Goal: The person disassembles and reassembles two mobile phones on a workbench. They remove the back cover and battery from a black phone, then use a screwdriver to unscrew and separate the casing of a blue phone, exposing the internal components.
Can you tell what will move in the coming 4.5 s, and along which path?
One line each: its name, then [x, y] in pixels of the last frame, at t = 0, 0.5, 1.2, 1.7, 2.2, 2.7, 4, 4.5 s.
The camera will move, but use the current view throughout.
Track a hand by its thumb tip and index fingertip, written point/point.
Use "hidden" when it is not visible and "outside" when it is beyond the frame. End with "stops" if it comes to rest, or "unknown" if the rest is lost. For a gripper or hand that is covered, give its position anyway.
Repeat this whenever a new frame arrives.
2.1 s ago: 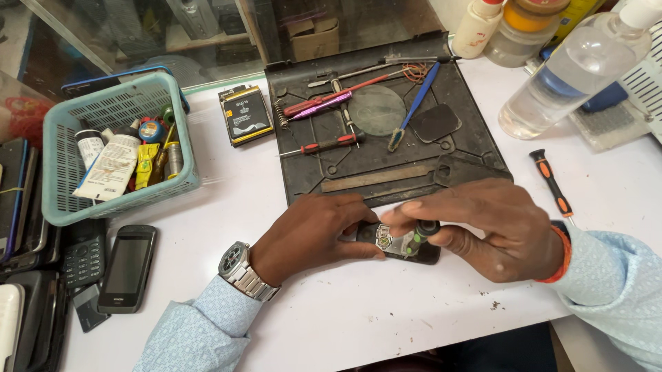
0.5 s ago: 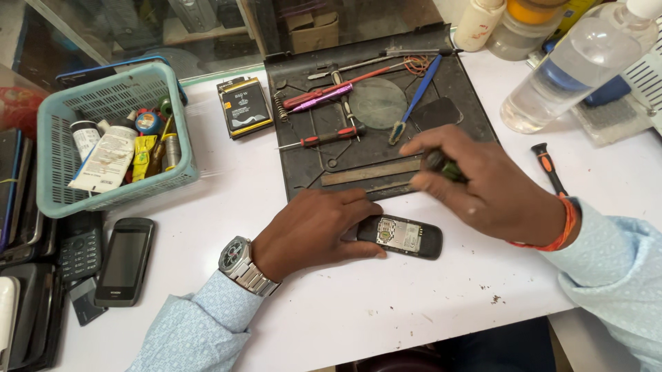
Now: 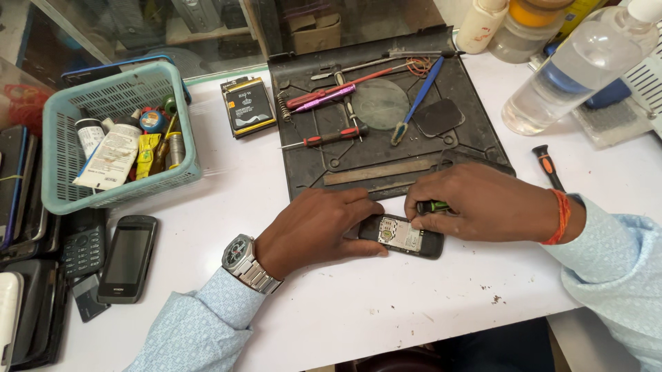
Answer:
green and black screwdriver: [434, 208] [430, 201] [444, 166] [450, 177] [445, 182] [443, 186] [435, 194] [432, 185]
right hand: [415, 231]/[410, 216] [411, 227]/[421, 221] [421, 169]/[418, 185] [455, 187]/[434, 188] [461, 184]/[436, 194] [457, 193]/[434, 201] [445, 205]/[418, 204] [435, 176]/[410, 176]

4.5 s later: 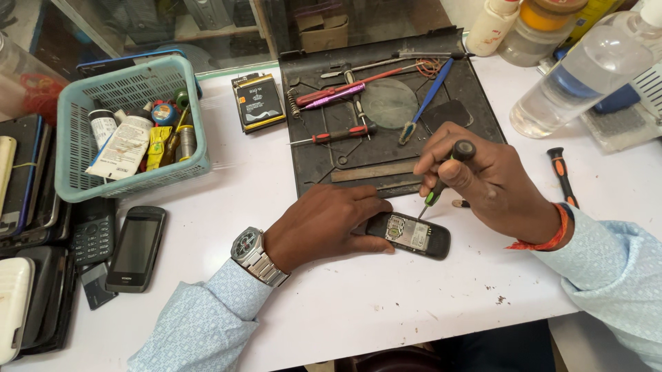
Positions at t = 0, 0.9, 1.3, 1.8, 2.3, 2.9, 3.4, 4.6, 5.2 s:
green and black screwdriver: [442, 183] [434, 187] [436, 184] [465, 163] [447, 197] [437, 205] [434, 204] [441, 191] [438, 228]
right hand: [445, 173]/[420, 174] [434, 198]/[434, 165] [440, 191]/[424, 159] [488, 149]/[459, 118] [420, 220]/[417, 209] [421, 222]/[419, 213] [418, 221]/[420, 208] [425, 202]/[426, 194] [419, 260]/[411, 244]

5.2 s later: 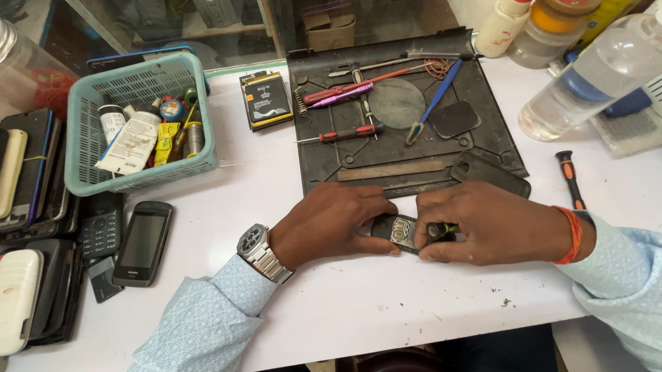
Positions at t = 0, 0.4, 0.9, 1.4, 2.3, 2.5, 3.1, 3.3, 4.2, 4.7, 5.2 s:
black phone with open back: [412, 235] [410, 233] [408, 229] [413, 233] [413, 238] [414, 239] [416, 246] [420, 253] [422, 249] stops
green and black screwdriver: [445, 229] [443, 239] [437, 263] [458, 192] [464, 177] [492, 152] [489, 165] stops
left hand: [393, 257]/[390, 216] [393, 256]/[387, 215] [394, 252]/[386, 213] [395, 254]/[388, 213] [392, 257]/[393, 216] [393, 258]/[395, 215] [394, 265]/[396, 223] [396, 270]/[404, 226] [397, 272]/[419, 202] [398, 268]/[419, 204] [398, 260]/[415, 187]
right hand: [425, 261]/[417, 245] [427, 257]/[422, 245] [432, 255]/[436, 246] [436, 206]/[441, 194] [433, 191]/[432, 184] [448, 155]/[445, 164] [445, 160]/[448, 161] stops

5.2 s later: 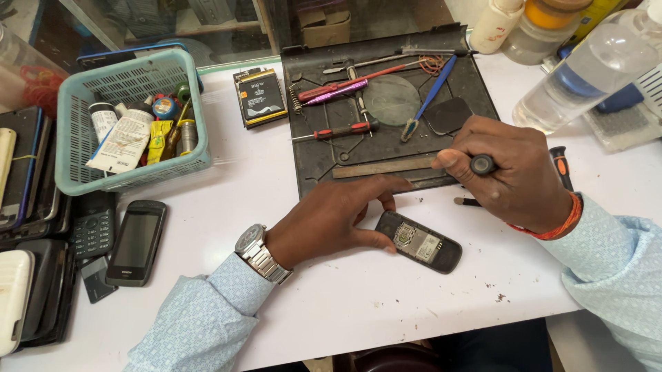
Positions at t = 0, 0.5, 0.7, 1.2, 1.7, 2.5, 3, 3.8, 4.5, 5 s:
black phone with open back: [418, 242] [416, 241] [417, 240] [417, 241] [416, 242] [428, 209] [427, 211] [422, 220] [410, 204] [426, 189]
green and black screwdriver: [483, 165] [482, 166] [483, 166] [459, 190] [431, 216] [459, 192] [458, 194] [454, 197] [464, 199] [484, 196]
left hand: [393, 256]/[410, 184] [389, 222]/[394, 192] [393, 229]/[395, 196] [379, 187]/[380, 168] [374, 179]/[374, 158] [400, 222]/[403, 166] [408, 232]/[406, 180] [406, 224]/[397, 199] [381, 182]/[389, 178] [392, 199]/[402, 145]
right hand: [439, 160]/[445, 161] [439, 161]/[442, 161] [441, 162]/[441, 162] [421, 204]/[433, 191] [418, 276]/[404, 210] [438, 239]/[425, 188] [437, 244]/[418, 194] [436, 240]/[411, 203] [435, 251]/[397, 182] [440, 224]/[422, 154]

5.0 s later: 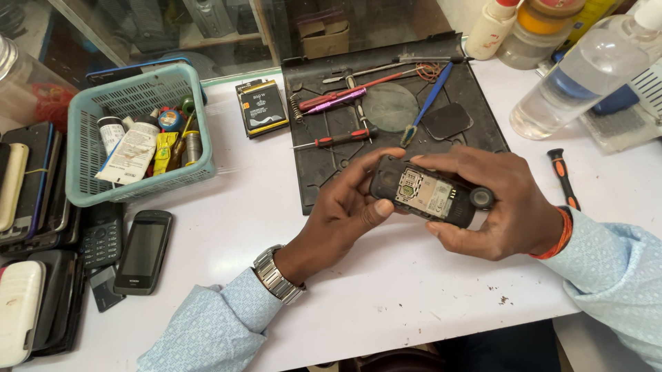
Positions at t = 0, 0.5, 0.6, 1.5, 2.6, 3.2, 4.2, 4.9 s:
black phone with open back: [424, 193] [425, 192] [424, 192] [415, 188] [415, 191] [417, 193] [411, 192] [422, 204]
green and black screwdriver: [481, 198] [491, 219] [488, 221] [473, 214] [480, 215] [485, 218] [482, 213] [477, 213]
left hand: [391, 203]/[400, 151] [392, 206]/[407, 161] [392, 206]/[407, 164] [379, 188]/[392, 170] [385, 196]/[394, 169] [386, 199]/[391, 176] [381, 200]/[382, 149] [403, 234]/[397, 172]
right hand: [439, 227]/[419, 159] [437, 215]/[425, 156] [437, 213]/[425, 159] [425, 231]/[411, 152] [426, 229]/[420, 152] [422, 234]/[423, 156] [424, 257]/[421, 160] [419, 251]/[412, 170]

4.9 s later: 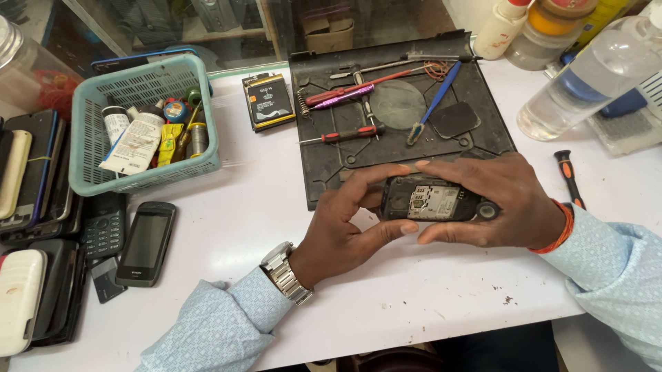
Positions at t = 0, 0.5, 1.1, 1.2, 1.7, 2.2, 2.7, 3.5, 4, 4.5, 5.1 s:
black phone with open back: [431, 200] [432, 200] [431, 218] [431, 219] [432, 211] [426, 206] [428, 211] [437, 206] [452, 177] [443, 188] [435, 191]
green and black screwdriver: [487, 211] [492, 221] [496, 242] [496, 243] [479, 226] [466, 223] [461, 211] [476, 203] [486, 198] [470, 192] [452, 186]
left hand: [412, 231]/[407, 168] [411, 229]/[408, 178] [414, 239]/[418, 198] [413, 240]/[419, 200] [413, 250]/[410, 187] [409, 222]/[407, 184] [408, 211]/[401, 206] [416, 197]/[419, 180] [454, 213]/[439, 130] [444, 227]/[427, 144] [439, 227]/[422, 142]
right hand: [427, 248]/[422, 166] [426, 224]/[429, 166] [438, 220]/[440, 193] [439, 219]/[440, 192] [427, 237]/[433, 168] [434, 238]/[410, 191] [445, 213]/[468, 242] [431, 195]/[411, 214] [455, 165]/[425, 168] [439, 181]/[411, 171] [431, 189]/[413, 173]

